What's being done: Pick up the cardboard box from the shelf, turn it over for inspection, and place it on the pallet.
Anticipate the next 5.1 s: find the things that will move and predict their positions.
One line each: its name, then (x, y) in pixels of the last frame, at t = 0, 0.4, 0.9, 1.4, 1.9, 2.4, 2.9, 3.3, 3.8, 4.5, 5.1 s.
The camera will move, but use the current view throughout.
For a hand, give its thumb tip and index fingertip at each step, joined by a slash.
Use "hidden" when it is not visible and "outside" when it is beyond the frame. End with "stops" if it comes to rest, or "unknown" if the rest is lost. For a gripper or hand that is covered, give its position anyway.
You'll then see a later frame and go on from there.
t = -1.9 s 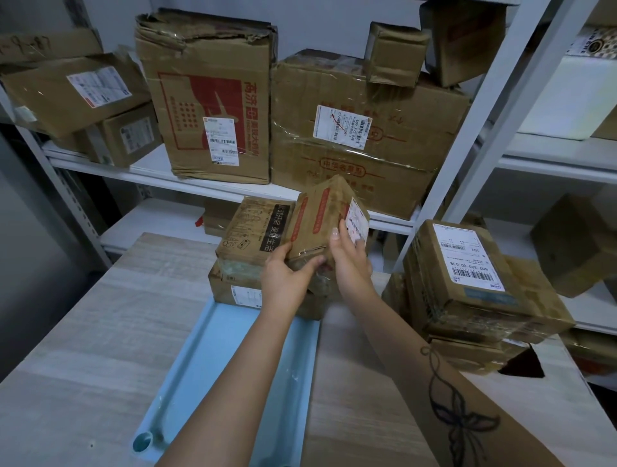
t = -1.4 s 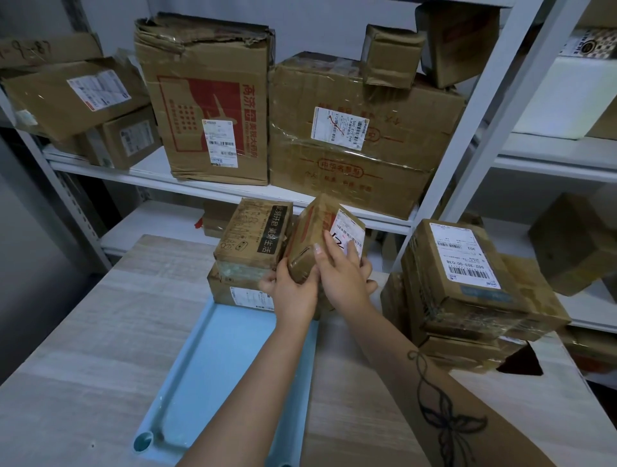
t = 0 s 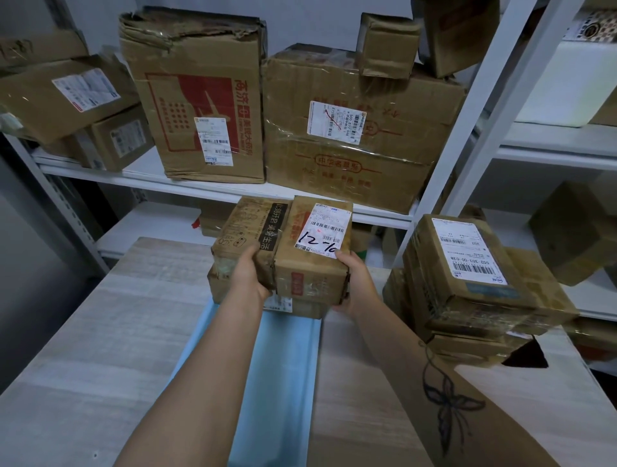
small box with black stripe: (249, 236) (238, 237) (242, 239) (239, 238) (239, 239) (232, 234) stops
taped Kinbata cardboard box: (469, 271) (469, 271) (469, 271) (469, 271) (469, 271) (469, 271) (460, 270) (461, 266) (451, 237) (380, 289) (361, 303)
left hand: (265, 241)/(272, 248) (256, 244)/(258, 250) (257, 238)/(248, 254) (255, 237)/(248, 248) (262, 243)/(278, 252) (322, 256)/(276, 242) (454, 271)/(403, 266) (482, 278)/(456, 285) (451, 272)/(424, 271) (378, 345)/(345, 312) (448, 367)/(340, 288)
right hand: (332, 254)/(332, 248) (321, 252)/(322, 245) (358, 247)/(325, 266) (340, 246)/(312, 261) (347, 247)/(332, 256) (370, 244)/(377, 225) (508, 251)/(517, 227) (507, 282)/(527, 265) (509, 260)/(519, 242) (427, 298)/(413, 285) (388, 316)/(398, 283)

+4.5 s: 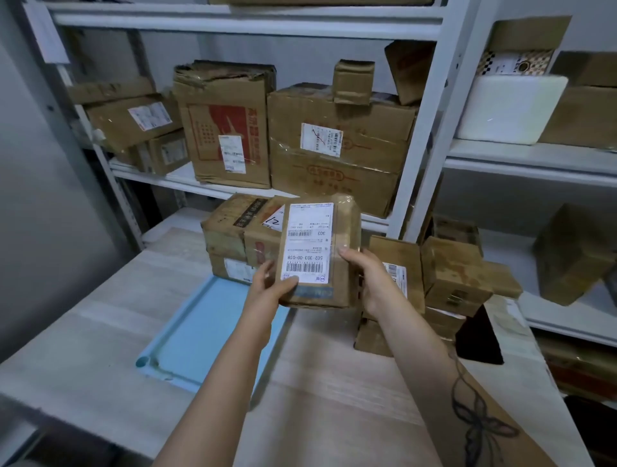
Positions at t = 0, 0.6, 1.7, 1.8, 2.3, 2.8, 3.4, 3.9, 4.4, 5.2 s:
taped Kinbata cardboard box: (317, 251) (296, 255) (239, 250) (233, 251) (225, 253) (214, 243) (209, 246) (205, 252) (189, 285) (200, 305)
left hand: (297, 278)/(282, 259) (318, 274)/(274, 236) (193, 252)/(201, 237) (186, 239)/(204, 237) (197, 252)/(212, 242) (181, 238)/(197, 238) (173, 247)/(189, 246) (151, 233)/(185, 230) (166, 254)/(180, 264) (173, 286)/(191, 286)
right hand: (337, 249)/(339, 248) (302, 255)/(329, 246) (241, 242)/(261, 237) (236, 242)/(261, 236) (234, 242)/(250, 232) (208, 215)/(244, 221) (217, 236)/(234, 221) (232, 205)/(214, 216) (226, 252)/(221, 258) (208, 307)/(222, 289)

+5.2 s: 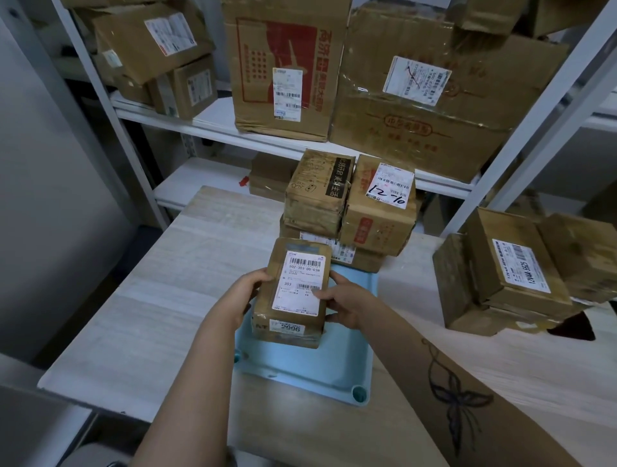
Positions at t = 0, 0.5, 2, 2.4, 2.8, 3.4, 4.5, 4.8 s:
flat box labelled 12V4A-5525: (517, 263) (517, 263) (517, 263) (517, 263) (511, 258) (510, 255) (473, 228) (460, 226)
left hand: (273, 274)/(285, 271) (274, 281)/(278, 268) (338, 257)/(341, 252) (415, 261)/(425, 259) (497, 270)/(478, 264) (517, 276)/(495, 276) (469, 262)/(446, 249) (464, 250)/(439, 241)
right hand: (312, 297)/(315, 272) (316, 302)/(317, 270) (354, 272)/(348, 272) (447, 257)/(442, 251) (527, 265)/(524, 251) (540, 270)/(535, 257) (515, 246)/(506, 242) (503, 245)/(498, 239)

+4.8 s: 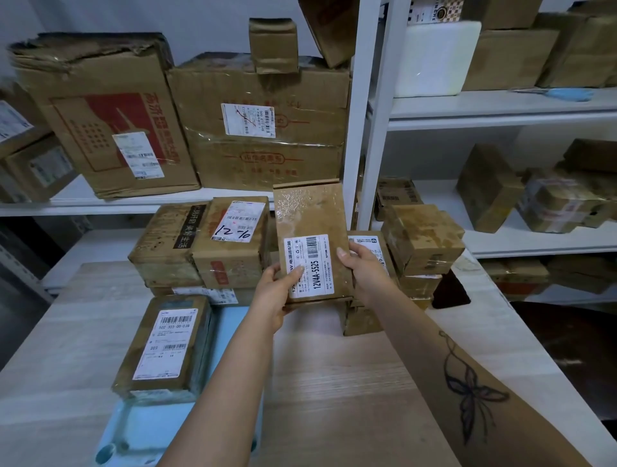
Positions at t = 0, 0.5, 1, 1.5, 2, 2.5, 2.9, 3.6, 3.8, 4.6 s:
flat box labelled 12V4A-5525: (312, 241) (309, 243) (323, 237) (331, 229) (312, 238) (310, 243) (315, 238) (311, 246) (305, 235) (256, 226)
left hand: (303, 267)/(289, 262) (295, 273)/(292, 269) (299, 277)/(283, 262) (359, 281)/(312, 236) (309, 282)/(298, 255) (290, 293)/(293, 281) (299, 259)/(291, 235) (266, 239)/(274, 241) (259, 250)/(266, 244) (214, 253)/(225, 243)
right hand: (336, 252)/(339, 245) (330, 255)/(336, 249) (339, 253)/(341, 244) (324, 253)/(333, 242) (334, 245)/(347, 231) (333, 240)/(326, 240) (326, 249)/(338, 233) (344, 266)/(333, 237) (334, 245)/(353, 211) (270, 262)/(285, 229)

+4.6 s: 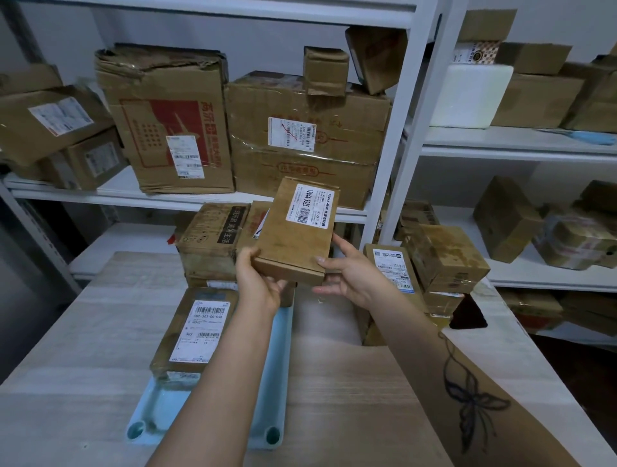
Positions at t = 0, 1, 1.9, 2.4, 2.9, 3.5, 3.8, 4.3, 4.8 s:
flat box labelled 12V4A-5525: (298, 229) (246, 214) (246, 219) stops
thin box with blue-marked label: (393, 273) (393, 273) (393, 273) (393, 273) (401, 274) (390, 276) (379, 267) (368, 257) (348, 255)
left hand: (264, 248)/(273, 241) (266, 221)/(264, 228) (269, 223)/(274, 235) (350, 257)/(358, 260) (378, 294)/(385, 293) (375, 295)/(373, 296) (364, 292)/(363, 290) (348, 288)/(348, 281) (364, 265)/(326, 257)
right hand: (314, 262)/(326, 234) (281, 235)/(295, 223) (298, 227)/(306, 223) (369, 261)/(371, 255) (399, 285)/(405, 274) (402, 288)/(405, 277) (394, 277)/(394, 277) (377, 277)/(376, 273) (363, 267)/(365, 273)

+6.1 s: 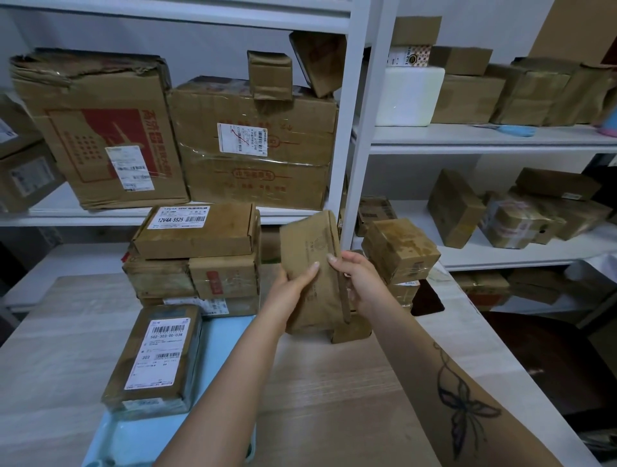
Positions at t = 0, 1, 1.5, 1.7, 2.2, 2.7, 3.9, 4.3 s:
thin box with blue-marked label: (314, 272) (296, 266) (276, 274) (271, 273) (269, 272) (291, 272) (140, 320) (120, 355)
left hand: (317, 263)/(298, 257) (278, 281)/(282, 272) (245, 307)/(247, 275) (242, 306)/(243, 276) (241, 271)/(234, 260) (256, 250)/(268, 260) (100, 330)/(107, 320) (86, 361)/(95, 362)
right hand: (326, 255)/(327, 254) (314, 262)/(309, 250) (290, 260)/(287, 261) (292, 265)/(284, 260) (286, 257)/(302, 239) (303, 256)/(298, 250) (176, 312)/(176, 287) (162, 334)/(153, 333)

